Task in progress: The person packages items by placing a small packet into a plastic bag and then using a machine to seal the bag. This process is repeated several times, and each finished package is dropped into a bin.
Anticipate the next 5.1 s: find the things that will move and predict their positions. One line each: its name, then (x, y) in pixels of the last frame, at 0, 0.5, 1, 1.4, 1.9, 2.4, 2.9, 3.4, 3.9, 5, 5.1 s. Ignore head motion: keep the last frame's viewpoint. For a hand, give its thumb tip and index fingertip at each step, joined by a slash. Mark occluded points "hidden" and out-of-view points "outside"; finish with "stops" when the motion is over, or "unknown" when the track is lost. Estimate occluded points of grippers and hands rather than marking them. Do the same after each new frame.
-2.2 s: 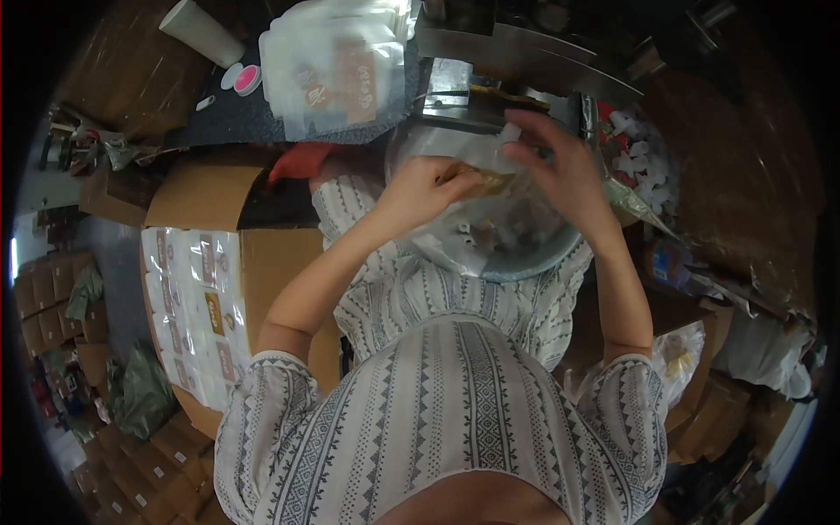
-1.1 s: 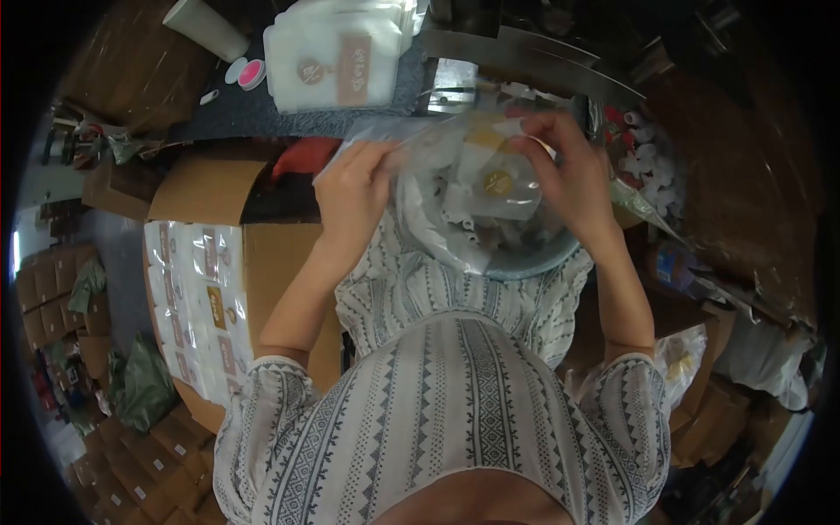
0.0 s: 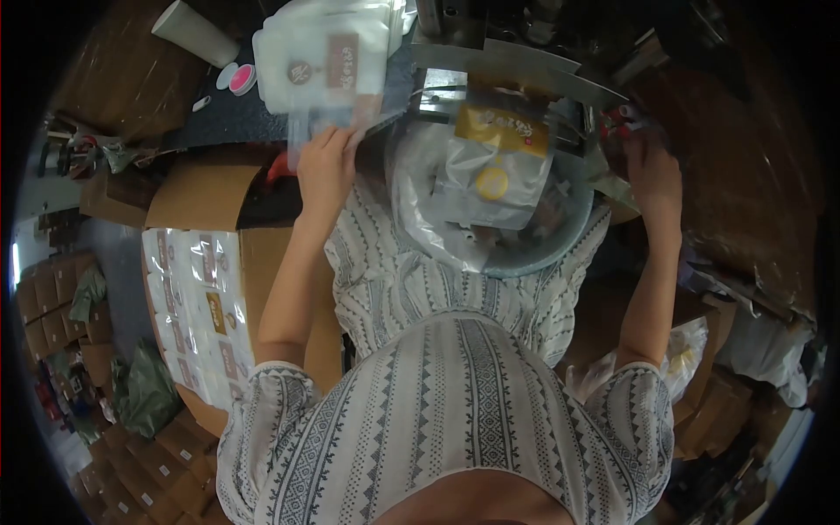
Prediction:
clear pouch with gold label: (344, 126) (454, 153) (495, 159) (495, 159) hidden hidden hidden hidden hidden hidden hidden
clear pouch with gold label: (323, 66) (323, 66) (323, 66) (334, 74) (353, 109) (426, 137) (498, 166) (500, 164) hidden hidden hidden
clear pouch with gold label: hidden hidden hidden hidden (334, 75) (334, 75) (334, 75) (350, 109) (428, 156) (497, 159) (497, 159)
clear pouch with gold label: hidden hidden hidden hidden hidden hidden hidden (337, 74) (337, 74) (349, 117) (351, 120)
white plastic spout: hidden hidden hidden hidden hidden hidden hidden hidden (493, 154) (507, 108) (508, 104)
left hand: (357, 144)/(353, 131) (469, 180)/(468, 173) (448, 91)/(451, 98) (335, 69)/(271, 64) (370, 136)/(362, 113) (421, 158)/(420, 144) (498, 125)/(494, 139) (382, 130)/(368, 107) (432, 171)/(428, 164) (359, 139)/(358, 110) (359, 136)/(361, 114)
right hand: (626, 148)/(635, 142) (513, 163)/(502, 138) (627, 180)/(624, 159) (634, 160)/(634, 153) (622, 162)/(632, 152) (568, 148)/(572, 132) (593, 144)/(597, 118) (623, 151)/(623, 136) (508, 162)/(496, 134) (622, 156)/(619, 135) (624, 157)/(620, 131)

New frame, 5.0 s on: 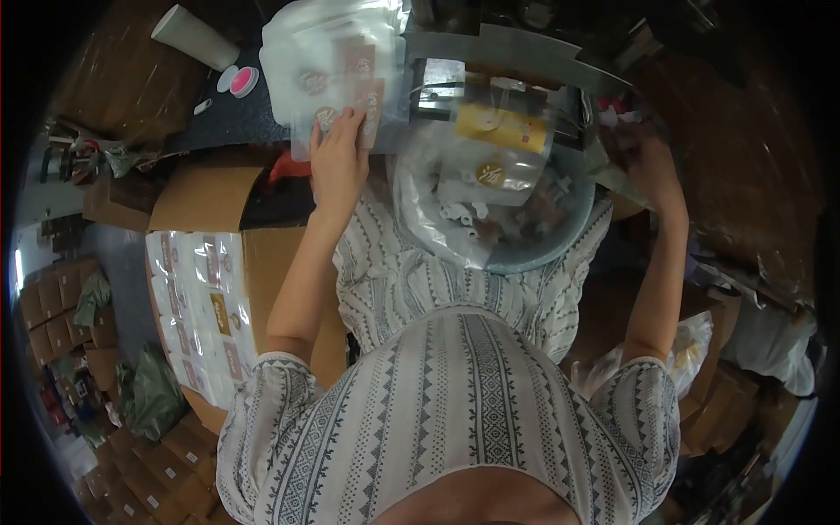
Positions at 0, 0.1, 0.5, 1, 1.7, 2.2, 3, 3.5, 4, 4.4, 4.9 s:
clear pouch with gold label: (348, 115) (351, 118) (424, 140) (497, 162) (497, 153) hidden hidden hidden hidden hidden hidden
clear pouch with gold label: (335, 70) (335, 70) (335, 70) (335, 70) (364, 129) (482, 172) (501, 155) (501, 155) hidden hidden hidden
clear pouch with gold label: hidden hidden hidden hidden (332, 76) (332, 76) (342, 112) (460, 164) (500, 158) (500, 158) hidden
clear pouch with gold label: hidden hidden hidden hidden hidden hidden hidden (334, 85) (334, 85) (349, 124) (456, 160)
white plastic spout: hidden hidden hidden hidden (568, 131) (525, 127) hidden hidden hidden hidden hidden
left hand: (359, 138)/(358, 109) (359, 134)/(360, 112) (414, 151)/(415, 142) (496, 121)/(497, 129) (367, 147)/(363, 142) (488, 168)/(477, 165) (370, 140)/(360, 124) (465, 174)/(458, 168) (448, 101)/(442, 107) (356, 145)/(352, 130) (451, 174)/(447, 169)
right hand: (622, 149)/(618, 128) (624, 150)/(619, 124) (531, 152)/(535, 127) (577, 141)/(581, 115) (577, 142)/(578, 120) (527, 150)/(520, 119) (625, 139)/(623, 121) (513, 151)/(499, 125) (622, 141)/(626, 127) (633, 140)/(634, 122) (511, 150)/(501, 123)

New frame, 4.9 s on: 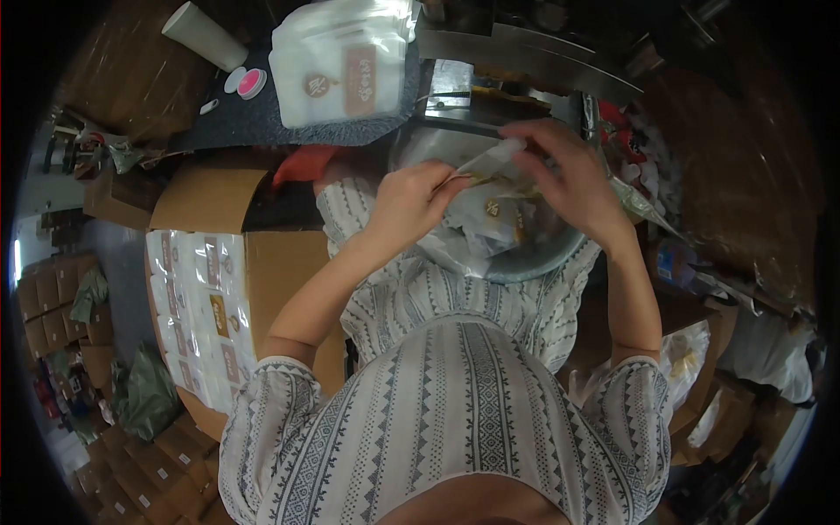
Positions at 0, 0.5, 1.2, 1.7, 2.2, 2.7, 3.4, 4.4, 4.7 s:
clear pouch with gold label: (462, 168) (499, 166) hidden hidden hidden hidden hidden hidden hidden
clear pouch with gold label: (341, 81) (341, 81) (434, 158) (499, 169) (503, 163) hidden hidden hidden hidden
clear pouch with gold label: hidden hidden (350, 91) (350, 91) (361, 139) (448, 162) (495, 171) hidden hidden
clear pouch with gold label: hidden hidden hidden hidden (338, 80) (338, 80) (340, 72) (345, 81) (356, 113)
white plastic spout: hidden hidden hidden hidden (616, 143) (506, 152) hidden hidden hidden
left hand: (456, 182)/(453, 177) (453, 100)/(435, 93) (431, 177)/(429, 170) (493, 134)/(493, 141) (362, 152)/(361, 139) (452, 178)/(452, 168) (389, 72)/(380, 67) (385, 121)/(369, 89) (370, 145)/(363, 121)
right hand: (516, 160)/(508, 133) (635, 167)/(641, 159) (501, 163)/(486, 135) (629, 145)/(634, 121) (610, 156)/(615, 136) (514, 166)/(503, 137) (479, 232)/(492, 198) (631, 173)/(639, 170) (625, 156)/(624, 136)

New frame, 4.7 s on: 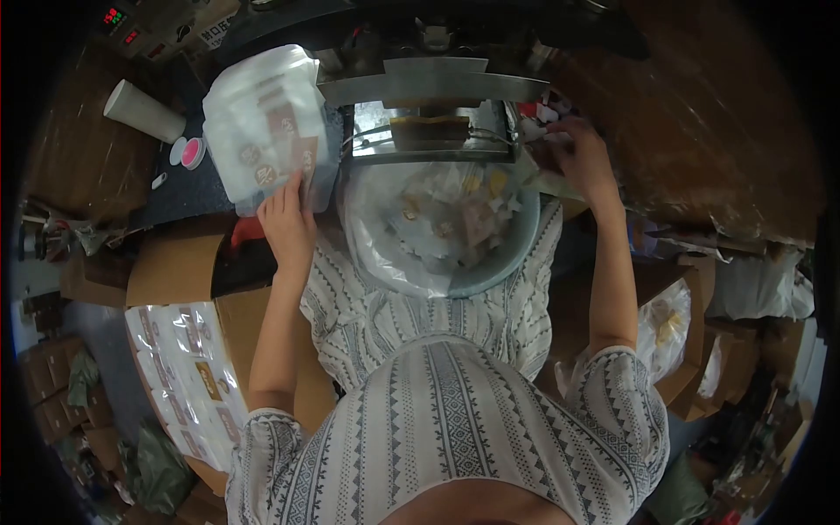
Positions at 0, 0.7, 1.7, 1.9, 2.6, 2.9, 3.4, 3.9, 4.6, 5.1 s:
clear pouch with gold label: (286, 171) (364, 199) (398, 208) (398, 208) hidden hidden hidden hidden hidden hidden
clear pouch with gold label: (265, 131) (265, 131) (295, 183) (279, 171) (416, 223) (429, 199) (430, 194) hidden hidden hidden
clear pouch with gold label: hidden hidden (277, 161) (277, 161) (277, 161) (277, 161) (292, 189) (421, 217) (436, 186) hidden
clear pouch with gold label: hidden hidden hidden hidden hidden hidden (267, 147) (267, 147) (282, 180) (354, 202)
white plastic spout: (556, 136) (433, 178) hidden hidden hidden hidden hidden hidden hidden hidden
white plastic spout: hidden hidden (459, 154) (402, 171) (436, 141) hidden hidden hidden hidden hidden
white plastic spout: hidden hidden hidden hidden hidden hidden (486, 153) (435, 137) hidden hidden
left hand: (309, 195)/(297, 173) (392, 212)/(397, 203) (311, 198)/(307, 193) (305, 181)/(303, 172) (416, 192)/(415, 193) (420, 139)/(430, 148) (300, 202)/(295, 193) (419, 202)/(417, 202) (310, 201)/(295, 182) (363, 217)/(361, 210)
right hand: (556, 147)/(551, 126) (434, 187)/(424, 162) (470, 168)/(463, 141) (410, 183)/(400, 161) (457, 156)/(452, 128) (555, 141)/(559, 127) (488, 168)/(487, 148) (454, 148)/(450, 126) (561, 147)/(568, 137) (424, 189)/(408, 169)

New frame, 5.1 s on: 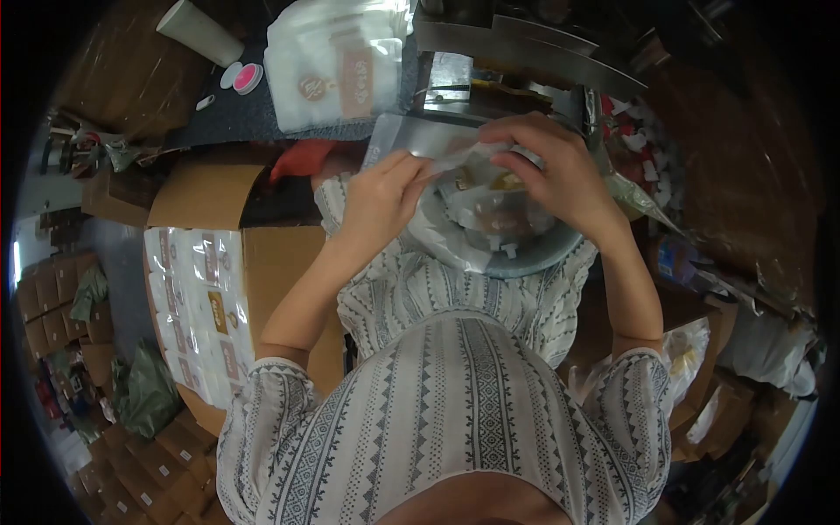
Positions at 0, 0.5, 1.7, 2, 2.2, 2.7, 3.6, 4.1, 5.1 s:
clear pouch with gold label: (430, 151) (497, 165) hidden hidden hidden hidden hidden hidden hidden
clear pouch with gold label: (337, 84) (337, 84) (499, 164) (500, 153) (500, 153) hidden hidden hidden hidden
clear pouch with gold label: hidden hidden (334, 77) (336, 80) (349, 119) (440, 160) (500, 156) hidden hidden
clear pouch with gold label: hidden hidden hidden hidden (336, 74) (336, 74) (346, 121) (466, 171) (496, 172)
clear pouch with gold label: hidden hidden hidden hidden hidden hidden (332, 73) (332, 73) (391, 142)
left hand: (426, 171)/(426, 164) (486, 121)/(487, 134) (497, 112)/(499, 124) (387, 105)/(359, 81) (378, 143)/(368, 117) (455, 180)/(452, 171) (353, 148)/(350, 134) (471, 183)/(473, 173) (381, 156)/(383, 145)
right hand: (500, 157)/(489, 132) (628, 152)/(634, 136) (613, 138)/(618, 120) (623, 132)/(624, 114) (629, 149)/(633, 136) (504, 165)/(494, 137) (619, 136)/(620, 128) (513, 155)/(511, 130) (510, 146)/(511, 120)

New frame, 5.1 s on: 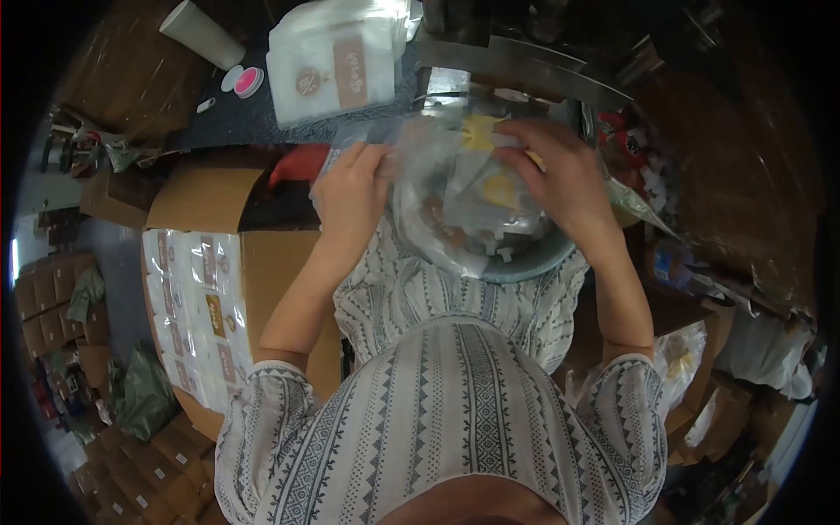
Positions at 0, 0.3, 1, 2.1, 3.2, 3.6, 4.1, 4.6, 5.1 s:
clear pouch with gold label: (391, 147) (470, 196) (499, 167) hidden hidden hidden hidden hidden hidden
clear pouch with gold label: (332, 76) (332, 76) (351, 107) (497, 172) hidden hidden hidden hidden hidden
clear pouch with gold label: hidden hidden (333, 72) (333, 72) (427, 141) (489, 186) (499, 166) (499, 166) hidden
clear pouch with gold label: hidden hidden hidden hidden (335, 74) (335, 74) (334, 76) (402, 147) (500, 169)
white plastic spout: hidden hidden hidden hidden (526, 140) (525, 122) (519, 111) (513, 100) hidden
left hand: (381, 161)/(383, 150) (473, 184)/(470, 179) (396, 147)/(383, 111) (494, 121)/(498, 135) (416, 159)/(416, 152) (487, 170)/(481, 164) (395, 76)/(360, 52) (398, 158)/(394, 152) (495, 120)/(497, 139)
right hand: (508, 152)/(509, 126) (515, 147)/(513, 121) (624, 146)/(627, 132) (626, 136)/(633, 120) (539, 146)/(532, 126) (542, 143)/(542, 120) (623, 146)/(623, 133) (518, 145)/(515, 121) (587, 142)/(589, 120)

